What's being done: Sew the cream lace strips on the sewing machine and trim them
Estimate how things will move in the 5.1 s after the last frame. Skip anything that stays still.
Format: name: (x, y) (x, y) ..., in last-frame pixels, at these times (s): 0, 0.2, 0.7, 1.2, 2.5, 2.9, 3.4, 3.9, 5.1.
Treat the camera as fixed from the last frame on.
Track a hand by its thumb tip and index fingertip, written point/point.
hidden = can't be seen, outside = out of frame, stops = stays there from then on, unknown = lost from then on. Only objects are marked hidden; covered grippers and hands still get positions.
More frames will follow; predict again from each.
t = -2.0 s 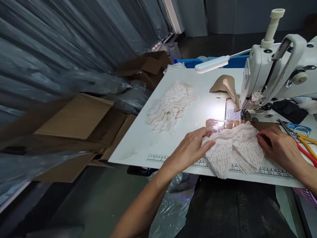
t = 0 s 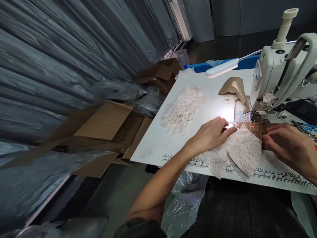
red and yellow handled scissors: (306, 133) (306, 133) (306, 133) (306, 133) (313, 144) (314, 150) (271, 154) (269, 156) (316, 142)
left hand: (234, 130)/(226, 132) (245, 131)/(235, 133) (250, 138)/(248, 132) (247, 136)/(250, 129) (250, 140)/(245, 137) (251, 139)/(247, 135) (251, 140)/(248, 135) (252, 141)/(248, 136) (250, 141)/(256, 143)
right hand: (267, 136)/(267, 138) (264, 135)/(260, 132) (248, 129)/(242, 129) (254, 128)/(251, 126) outside (310, 155)/(315, 135) (275, 155)/(271, 145) (272, 160)/(267, 154) (264, 130)/(254, 131)

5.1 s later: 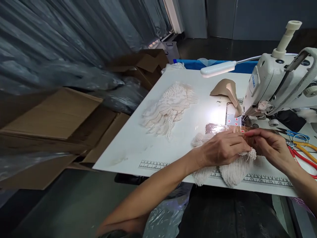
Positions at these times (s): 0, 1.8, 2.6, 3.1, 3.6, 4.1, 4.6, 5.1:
cream lace pieces: (224, 162) (204, 158) (183, 135) stops
cream lace bundle: (167, 111) (167, 111) (173, 105) (172, 134) (239, 168) (239, 170) (242, 167) (255, 176)
left hand: (243, 148)/(249, 150) (189, 149)/(185, 145) (166, 99)/(165, 104) (156, 100)/(151, 115) (243, 142)/(245, 148) (244, 152)/(244, 151) (248, 154)/(259, 137) (259, 159)/(261, 148)

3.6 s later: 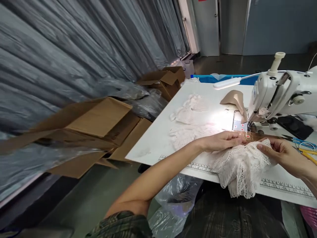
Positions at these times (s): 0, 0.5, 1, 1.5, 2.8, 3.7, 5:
red and yellow handled scissors: (308, 153) (308, 153) (308, 153) (308, 153) (308, 153) (282, 177) hidden
cream lace bundle: (242, 167) (243, 171) (246, 167) (257, 174) stops
left hand: (245, 142)/(248, 148) (247, 152)/(248, 152) (249, 153)/(261, 140) (260, 159)/(263, 149) (258, 159)/(250, 160) (257, 162)/(253, 159) (260, 164)/(255, 160)
right hand: (256, 148)/(254, 152) (249, 152)/(246, 140) (256, 145)/(250, 140) (268, 153)/(266, 152) (306, 161)/(305, 153) (284, 179)/(279, 169) unknown

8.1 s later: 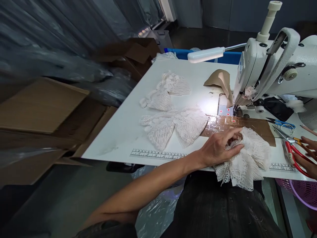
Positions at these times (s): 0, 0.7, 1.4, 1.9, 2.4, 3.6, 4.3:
cream lace bundle: (243, 159) (213, 164) (217, 146) (213, 146) (216, 149) (219, 149) (219, 149)
left hand: (243, 146)/(242, 131) (212, 159)/(231, 138) (217, 128)/(223, 121) (207, 102)/(212, 101) (227, 132)/(226, 120) (220, 132)/(217, 137) (219, 132)/(216, 137)

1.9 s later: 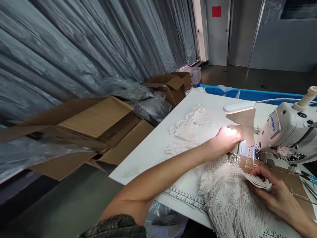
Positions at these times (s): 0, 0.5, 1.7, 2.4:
cream lace bundle: (233, 195) (238, 202) (241, 203) (241, 203)
left hand: (230, 139)/(234, 137) (254, 186)/(251, 166) (244, 182)/(239, 184) (243, 181)/(238, 184)
right hand: (251, 183)/(249, 181) (252, 181)/(251, 180) (252, 184)/(249, 187) (253, 182)/(252, 188)

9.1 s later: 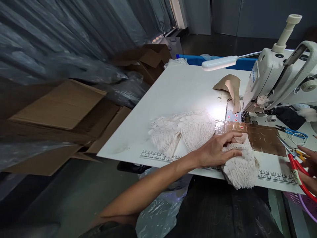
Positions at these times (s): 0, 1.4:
small cream lace stack: (240, 163) (231, 144)
left hand: (241, 154)/(243, 138) (220, 159)/(225, 159)

